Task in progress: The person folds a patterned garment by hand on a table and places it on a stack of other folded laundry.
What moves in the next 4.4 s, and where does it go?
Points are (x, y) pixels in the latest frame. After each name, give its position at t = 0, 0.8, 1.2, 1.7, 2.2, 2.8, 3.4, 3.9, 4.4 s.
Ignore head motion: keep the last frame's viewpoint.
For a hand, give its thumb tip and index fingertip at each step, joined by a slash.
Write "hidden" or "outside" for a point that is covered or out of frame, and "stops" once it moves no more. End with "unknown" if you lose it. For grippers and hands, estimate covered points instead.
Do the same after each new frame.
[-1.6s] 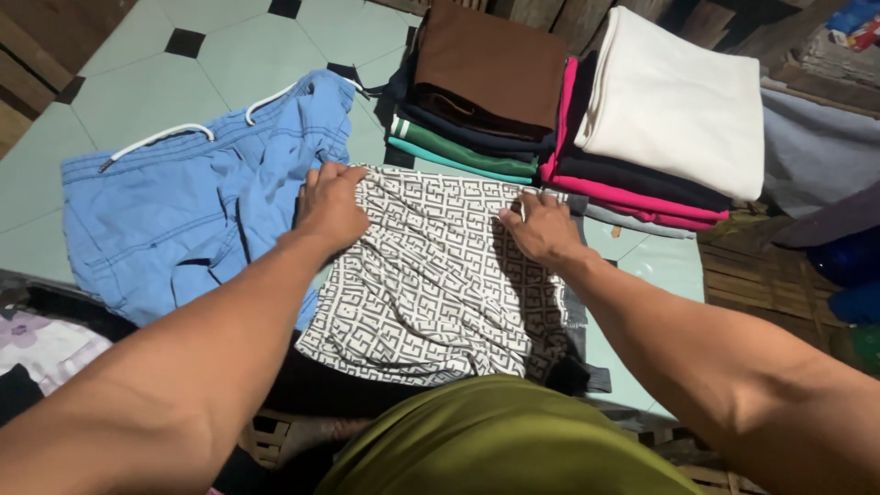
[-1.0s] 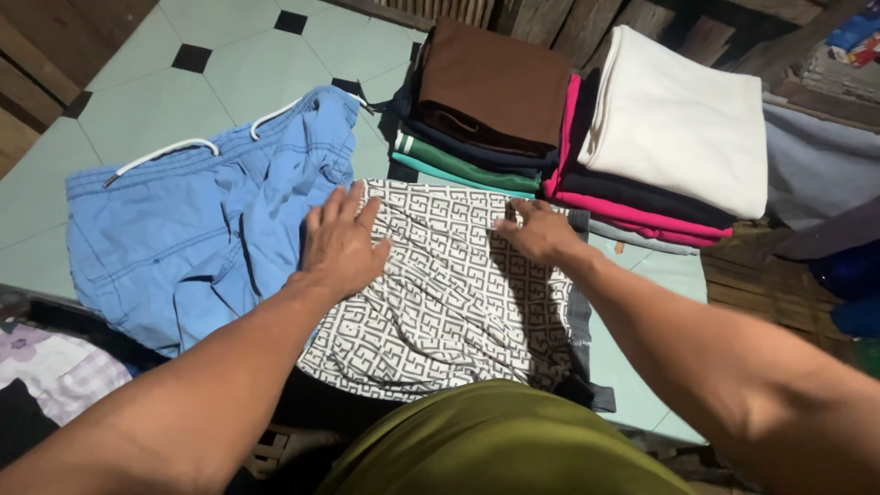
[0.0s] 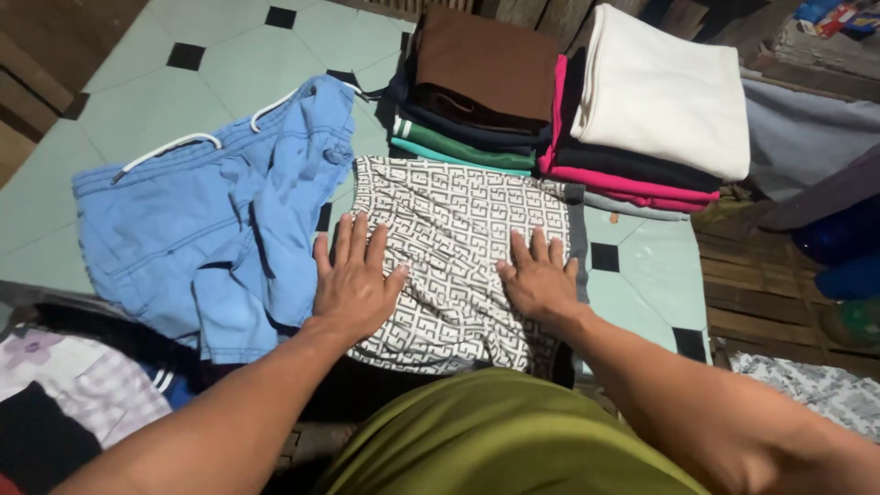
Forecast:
black-and-white patterned shorts: (457, 268) (438, 288) (439, 292) (447, 291) (448, 285) (448, 283) (449, 297) (457, 298) (459, 299)
left hand: (402, 269)/(381, 225) (324, 298)/(326, 272) (330, 295)/(332, 283) (356, 260)/(373, 243) (401, 279)/(389, 205) (417, 287)/(408, 213) (357, 326)/(341, 274) (351, 354)/(322, 329) (324, 369)/(316, 341)
right hand: (501, 263)/(516, 231) (458, 314)/(468, 284) (460, 307)/(471, 285) (502, 307)/(505, 299) (508, 328)/(532, 274) (489, 337)/(523, 270) (537, 347)/(560, 331) (546, 409)/(552, 414) (535, 406)/(538, 411)

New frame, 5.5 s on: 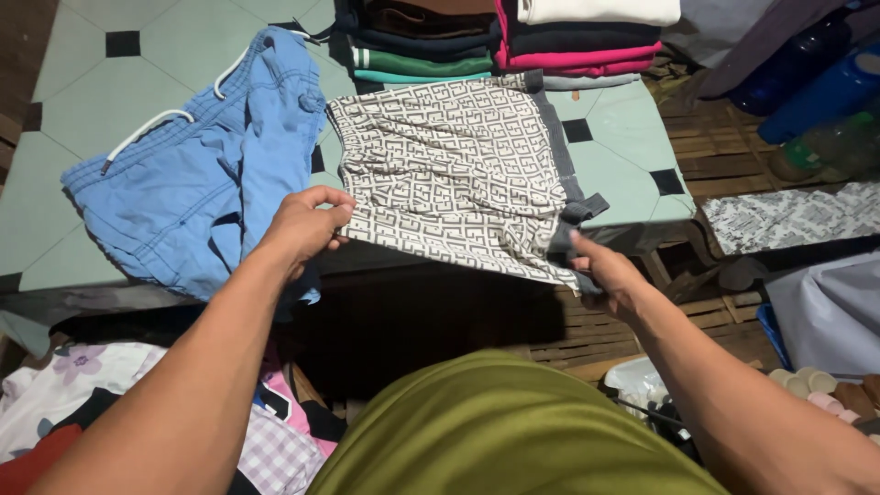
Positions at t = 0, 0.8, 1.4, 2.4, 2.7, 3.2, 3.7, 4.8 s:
black-and-white patterned shorts: (451, 179) (457, 179) (454, 157) (447, 139) (448, 146) (438, 144) (436, 141) (431, 135)
left hand: (350, 211)/(353, 208) (353, 218)/(357, 211) (345, 179)/(345, 181) (357, 146)/(338, 118) (345, 131)/(335, 143) (326, 117)/(317, 132) (328, 111)/(304, 117) (367, 121)/(344, 93)
right hand: (574, 236)/(561, 265) (599, 245)/(582, 254) (627, 214)/(611, 179) (549, 138)/(549, 158) (555, 127)/(545, 140) (537, 88)/(535, 102) (533, 89)/(537, 95) (458, 93)/(459, 71)

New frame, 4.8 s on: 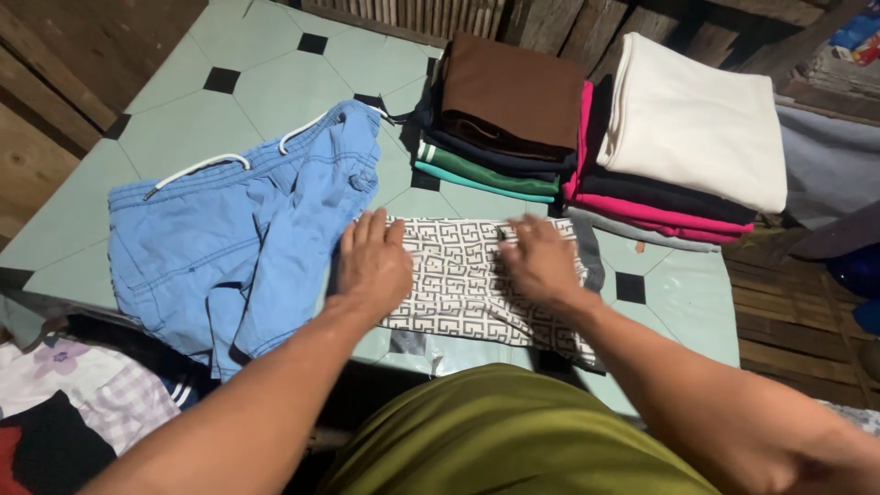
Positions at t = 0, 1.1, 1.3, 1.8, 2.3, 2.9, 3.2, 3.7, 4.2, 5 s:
black-and-white patterned shorts: (467, 279) (475, 295) (478, 297) (480, 303) (483, 296) (484, 289) (490, 286) (493, 283) (495, 280) (498, 288)
left hand: (406, 252)/(393, 219) (457, 330)/(429, 265) (455, 333)/(428, 269) (446, 346)/(433, 295) (453, 339)/(449, 289) (549, 371)/(560, 352) (595, 385)/(600, 351) (601, 333)/(601, 331) (558, 322)/(547, 295) (610, 342)/(614, 323)
right hand: (507, 246)/(515, 221) (554, 346)/(573, 313) (616, 370)/(638, 350) (634, 365)/(638, 355) (601, 393)/(614, 364) (618, 369)/(616, 352) (619, 385)/(618, 349) (627, 354)/(630, 341) (618, 299)/(617, 315) (653, 296)/(665, 289)

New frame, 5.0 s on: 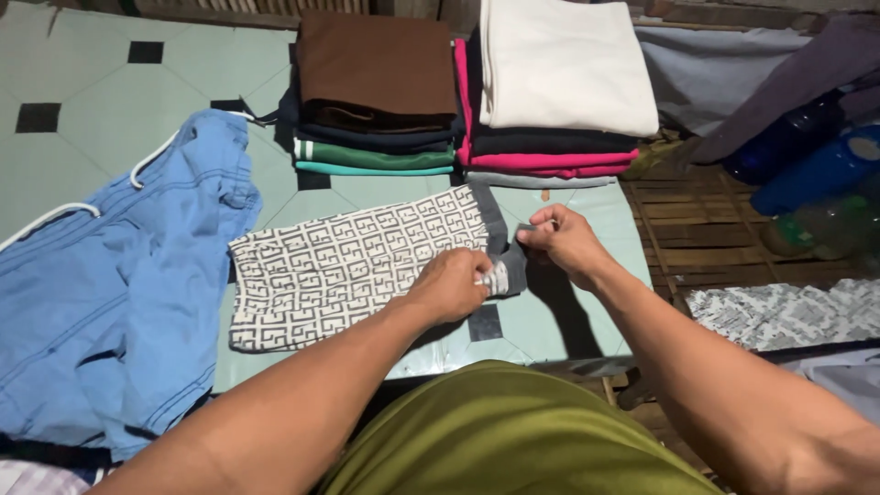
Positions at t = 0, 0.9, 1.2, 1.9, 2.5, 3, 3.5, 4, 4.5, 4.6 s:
black-and-white patterned shorts: (371, 268) (377, 268) (375, 267) (382, 263) (381, 264) (377, 270) (371, 282) (378, 290) (361, 297) (353, 298)
left hand: (485, 291)/(488, 272) (417, 304)/(407, 285) (398, 306)/(386, 290) (365, 317)/(324, 255) (387, 295)/(354, 248) (349, 294)/(295, 250) (299, 300)/(260, 257) (271, 309)/(229, 309) (247, 286)/(257, 294) (242, 281)/(258, 289)
right hand: (521, 234)/(531, 225) (504, 260)/(510, 265) (497, 266)/(501, 246) (459, 270)/(475, 232) (419, 271)/(433, 228) (435, 266)/(456, 226) (426, 287)/(434, 248) (428, 285)/(444, 246) (424, 293)/(437, 264) (418, 292)/(430, 269)

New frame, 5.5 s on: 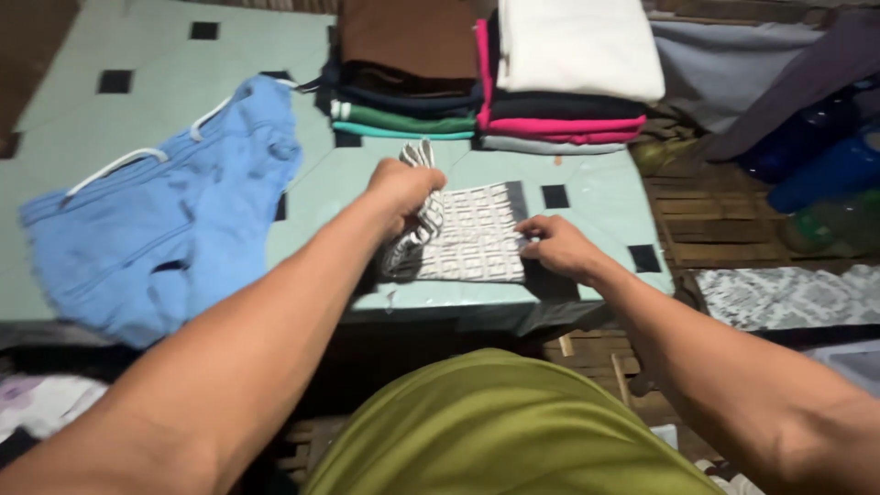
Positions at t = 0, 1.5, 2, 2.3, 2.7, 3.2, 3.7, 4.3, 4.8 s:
black-and-white patterned shorts: (451, 231) (482, 222) (484, 220) (480, 226) (483, 226) (480, 221) (469, 213) (442, 209) (412, 225)
left hand: (443, 179)/(434, 188) (486, 251)/(470, 213) (484, 254)/(465, 217) (480, 225)/(455, 190) (467, 231)/(430, 193) (453, 250)/(412, 246) (447, 193)/(448, 212) (413, 207)/(428, 212) (368, 245)/(355, 233)
right hand: (524, 253)/(518, 233) (506, 245)/(505, 197) (494, 241)/(506, 205) (486, 221)/(498, 183) (489, 226)/(507, 187) (470, 279)/(473, 216) (480, 236)/(475, 202) (486, 161)/(448, 169) (467, 232)/(472, 236)

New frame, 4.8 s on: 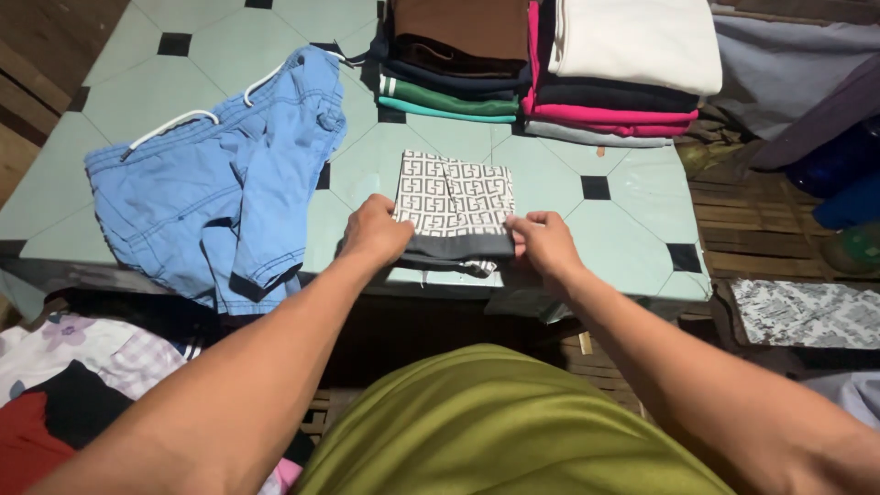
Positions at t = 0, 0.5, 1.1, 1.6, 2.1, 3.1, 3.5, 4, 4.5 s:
black-and-white patterned shorts: (454, 210) (448, 211) (438, 209) (429, 206) (443, 204) (452, 185) (450, 188) (459, 195) (457, 187)
left hand: (409, 227)/(396, 213) (391, 221)/(373, 200) (424, 252)/(424, 238) (422, 249)/(403, 242) (412, 145)/(396, 155) (416, 166)/(393, 174) (412, 190)/(396, 190) (455, 199)/(456, 182) (492, 256)/(468, 215)
right hand: (510, 222)/(513, 227) (495, 237)/(506, 230) (466, 250)/(480, 236) (466, 237)/(475, 233) (499, 155)/(503, 177) (496, 160)/(510, 186) (495, 196)/(501, 201) (494, 224)/(514, 217) (453, 186)/(464, 159)

